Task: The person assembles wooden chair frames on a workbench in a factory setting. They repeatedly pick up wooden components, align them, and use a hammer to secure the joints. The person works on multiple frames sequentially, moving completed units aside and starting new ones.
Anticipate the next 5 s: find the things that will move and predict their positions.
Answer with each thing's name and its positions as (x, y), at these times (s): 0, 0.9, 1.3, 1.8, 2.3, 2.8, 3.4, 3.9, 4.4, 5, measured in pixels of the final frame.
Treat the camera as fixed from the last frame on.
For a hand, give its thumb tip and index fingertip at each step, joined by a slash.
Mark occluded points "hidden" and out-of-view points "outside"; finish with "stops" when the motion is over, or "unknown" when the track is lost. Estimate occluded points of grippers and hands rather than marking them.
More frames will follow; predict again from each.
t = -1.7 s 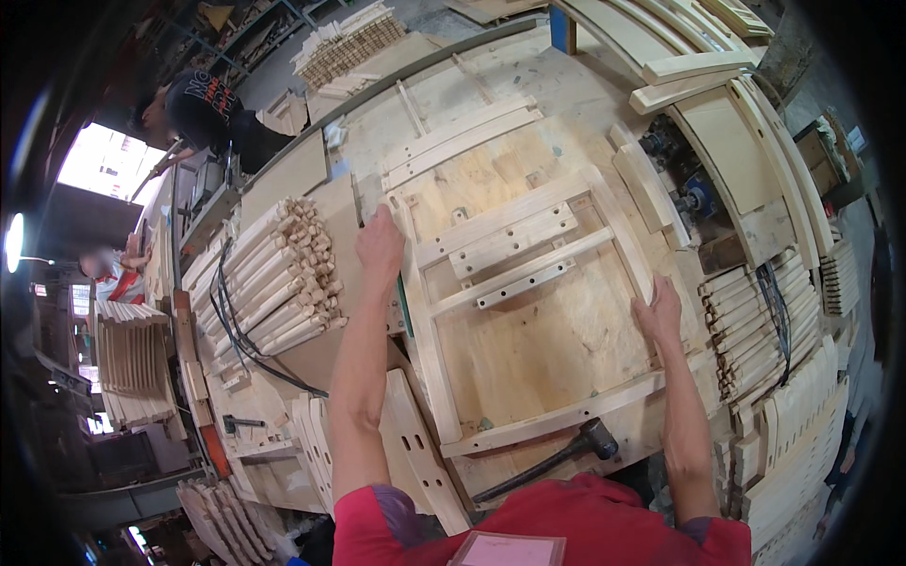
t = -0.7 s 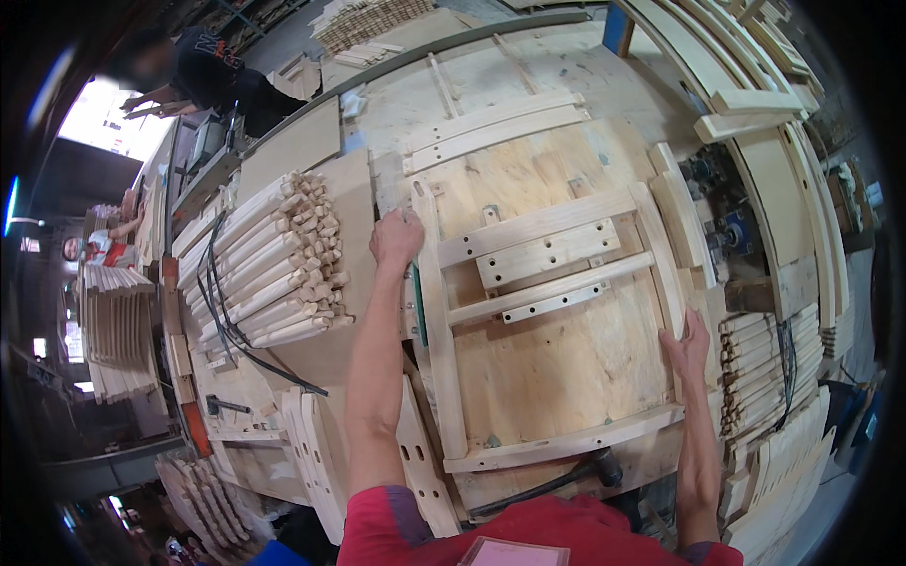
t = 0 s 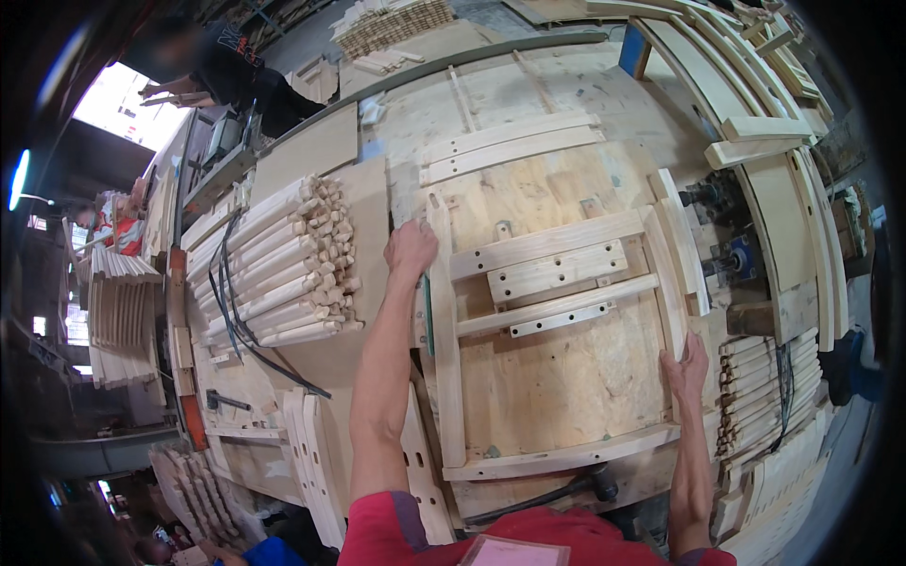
assembled wooden chair frame: (555, 294) (555, 294) (555, 294) (572, 295) (552, 292) (556, 269) (711, 32) (744, 47) (719, 52) (719, 52)
green flat pad: hidden (526, 349) (597, 405) stops
curved wooden side rail with slots: (425, 467) (425, 467) (425, 467) (425, 467) (425, 467) (425, 467) (425, 467) (425, 467) (414, 482) (440, 449)
curved wooden side rail with slots: (815, 248) (815, 248) (815, 248) (815, 248) (815, 248) (815, 248) (815, 248) (815, 248) (805, 249) (742, 321)
left hand: (425, 225)/(420, 229) (524, 322)/(506, 303) (533, 332)/(503, 297) (524, 334)/(505, 304) (501, 354)/(479, 322) (462, 406)/(436, 395) (549, 344)/(520, 296) (516, 445)/(496, 432) (431, 499)/(403, 505) (459, 506)/(444, 488)
right hand: (666, 353)/(682, 327) (663, 342)/(682, 321) (663, 343)/(682, 324) (667, 344)/(683, 335) (659, 345)/(675, 335) (677, 346)/(695, 322) (772, 125)/(763, 134) (764, 79)/(753, 91) (802, 269)/(818, 251) (722, 358)/(739, 332)

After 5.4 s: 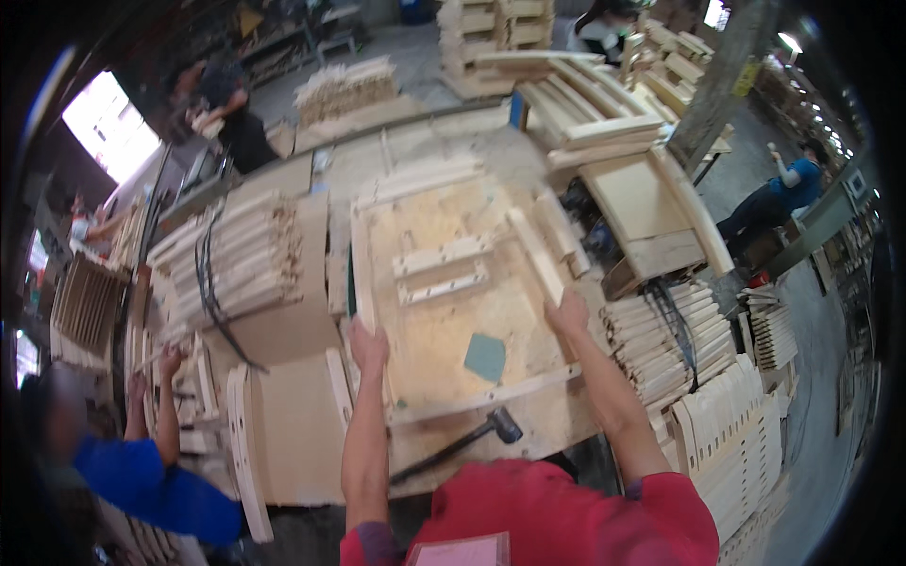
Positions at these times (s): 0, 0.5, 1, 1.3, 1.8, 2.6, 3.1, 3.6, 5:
flat wooden slat with holes: (418, 185) (418, 185) (418, 185) (424, 193) (438, 196) (445, 242) (443, 243) (453, 234) (452, 242)
left hand: (379, 325)/(356, 309) (382, 348)/(355, 324) (382, 353)/(362, 331) (381, 357)/(363, 338) (382, 361)/(361, 340) (383, 360)/(362, 334) (377, 354)/(359, 334) (383, 346)/(362, 324) (387, 316)/(355, 311)
right hand: (545, 296)/(565, 287) (553, 306)/(571, 297) (468, 204)/(466, 184) (416, 188)/(427, 171) (427, 193)/(445, 189) (426, 250)/(430, 243) (429, 252)/(427, 235) (437, 245)/(434, 225) (558, 307)/(573, 280)

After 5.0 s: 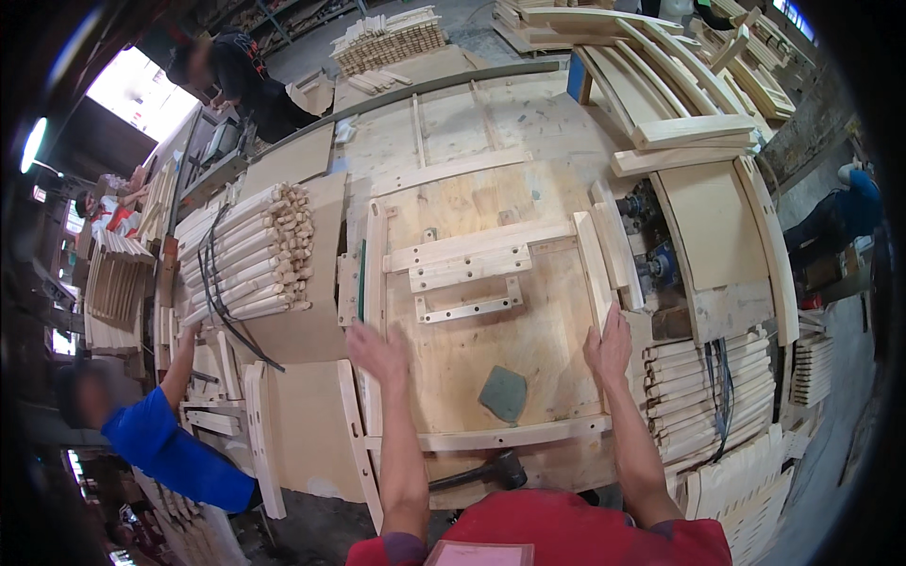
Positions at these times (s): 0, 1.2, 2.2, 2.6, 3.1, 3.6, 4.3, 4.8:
round wooden dowel: hidden (611, 392) (491, 293) (475, 293) stops
left hand: (393, 327)/(358, 320) (472, 394)/(468, 374) (392, 371)/(390, 359) (389, 382)/(365, 363) (392, 386)/(369, 364) (390, 389)/(366, 369) (387, 389)/(363, 368) (502, 332)/(503, 314)
right hand: (594, 330)/(617, 300) (611, 405)/(619, 405) (481, 306)/(472, 293) (429, 317)/(425, 303) (413, 320)/(411, 309) (423, 250)/(431, 233) (415, 257)/(427, 243) (588, 336)/(621, 316)

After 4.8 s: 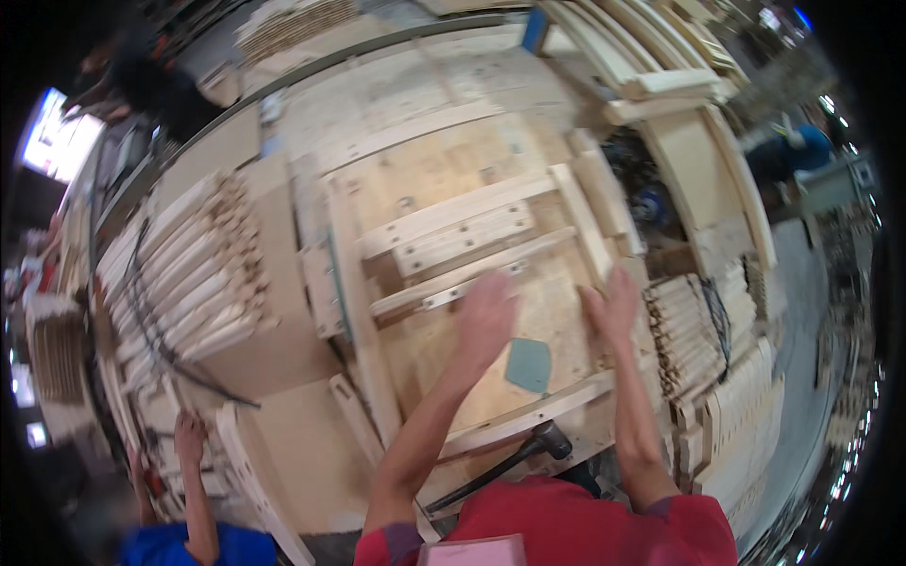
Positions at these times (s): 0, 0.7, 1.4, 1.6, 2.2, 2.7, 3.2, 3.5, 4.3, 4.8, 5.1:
green flat pad: (528, 365) (528, 365) (528, 365) (528, 365) (528, 365) (528, 365) (528, 365) (528, 365) (323, 262) (322, 248) (321, 248)
curved wooden side rail with slots: (595, 248) (581, 248) (574, 248) (569, 249) (569, 250) (573, 245) (573, 249) (579, 255) stops
flat wooden slat with holes: (457, 211) (457, 211) (457, 211) (457, 211) (446, 213) stops
left hand: (512, 302)/(509, 282) (544, 248)/(541, 238) (542, 248)/(539, 231) (546, 246)/(542, 227) (457, 203)/(440, 205) (455, 198)/(442, 203) (455, 203)/(442, 206) (525, 288)/(519, 267) (320, 273)/(310, 273) (322, 250)/(311, 250) (327, 251)/(318, 249)
right hand: (587, 288)/(614, 263) (583, 299)/(605, 270) (576, 301)/(601, 274) (572, 302)/(597, 276) (570, 304)/(594, 280) (574, 301)/(594, 278) (577, 304)/(595, 282) (575, 302)/(597, 285) (413, 218)/(427, 203) (407, 222)/(432, 217) (410, 219)/(434, 214)

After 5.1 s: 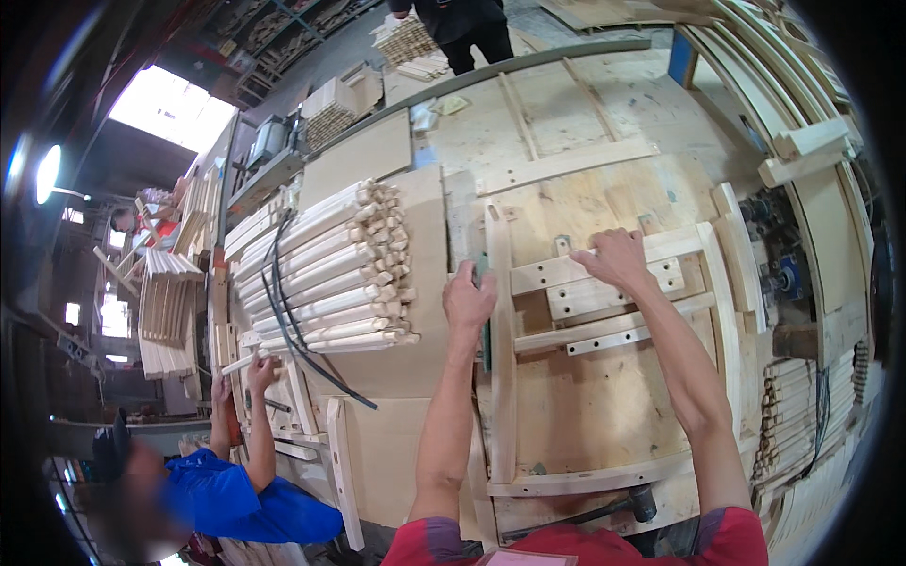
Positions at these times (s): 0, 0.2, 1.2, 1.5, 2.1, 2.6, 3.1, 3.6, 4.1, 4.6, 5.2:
green flat pad: (480, 269) (476, 278) (484, 269) (487, 324) (483, 320) (482, 321) hidden hidden hidden (475, 260) (481, 263)
left hand: (485, 271)/(476, 267) (487, 277)/(477, 263) (487, 275)/(482, 277) (487, 329)/(480, 332) (486, 327)/(477, 330) (485, 326)/(478, 328) (476, 247)/(472, 243) (483, 224)/(476, 221) (480, 231)/(463, 235) (484, 266)/(469, 271) (490, 268)/(475, 267)
right hand: (573, 254)/(596, 250) (575, 254)/(599, 250) (571, 248)/(594, 247) (574, 235)/(600, 248) (565, 265)/(596, 254) (563, 263)/(591, 249) (561, 264)/(588, 250) (560, 264)/(589, 250) (558, 264)/(587, 250) (558, 261)/(586, 248) (571, 259)/(585, 242)

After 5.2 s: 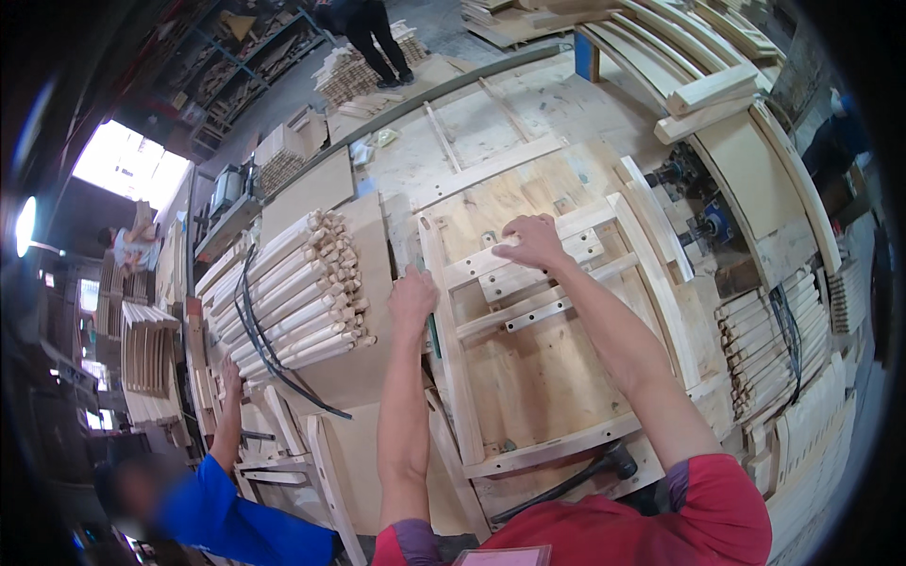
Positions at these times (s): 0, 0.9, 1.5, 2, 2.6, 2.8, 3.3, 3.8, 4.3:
green flat pad: (418, 269) (556, 361) stops
curved wooden side rail with slots: (449, 337) (423, 314) (377, 398) (327, 310) outside outside stops
curved wooden side rail with slots: (658, 283) (681, 253) (763, 328) (748, 304) (709, 70) (690, 64) (709, 78) stops
flat wooden slat with holes: (527, 242) (530, 214) (611, 365) (592, 246) outside (695, 10) (692, 20) stops
round wooden dowel: (546, 297) (553, 279) (564, 298) (575, 315) outside (649, 14) (654, 26) stops
curved wooden side rail with slots: (452, 467) (452, 467) (452, 467) (452, 467) (452, 467) (452, 467) (446, 448) (455, 475) (444, 470)
curved wooden side rail with slots: (803, 184) (803, 184) (803, 184) (803, 184) (803, 184) (803, 184) (803, 184) (797, 181) (749, 254)
left hand: (426, 272)/(414, 274) (461, 363)/(434, 359) (466, 406)/(446, 399) (442, 378)/(413, 363) (545, 377)/(512, 340) (490, 444)/(467, 428) (479, 477)/(450, 472) (478, 502)/(455, 496) (477, 501)/(464, 497)
right hand: (496, 251)/(508, 235) (670, 302)/(686, 286) (703, 331)/(716, 314) (705, 362)/(713, 323) (712, 37)/(699, 49) (697, 33)/(689, 51) (768, 136)/(776, 126) (806, 226)/(812, 209) (758, 320)/(761, 315)

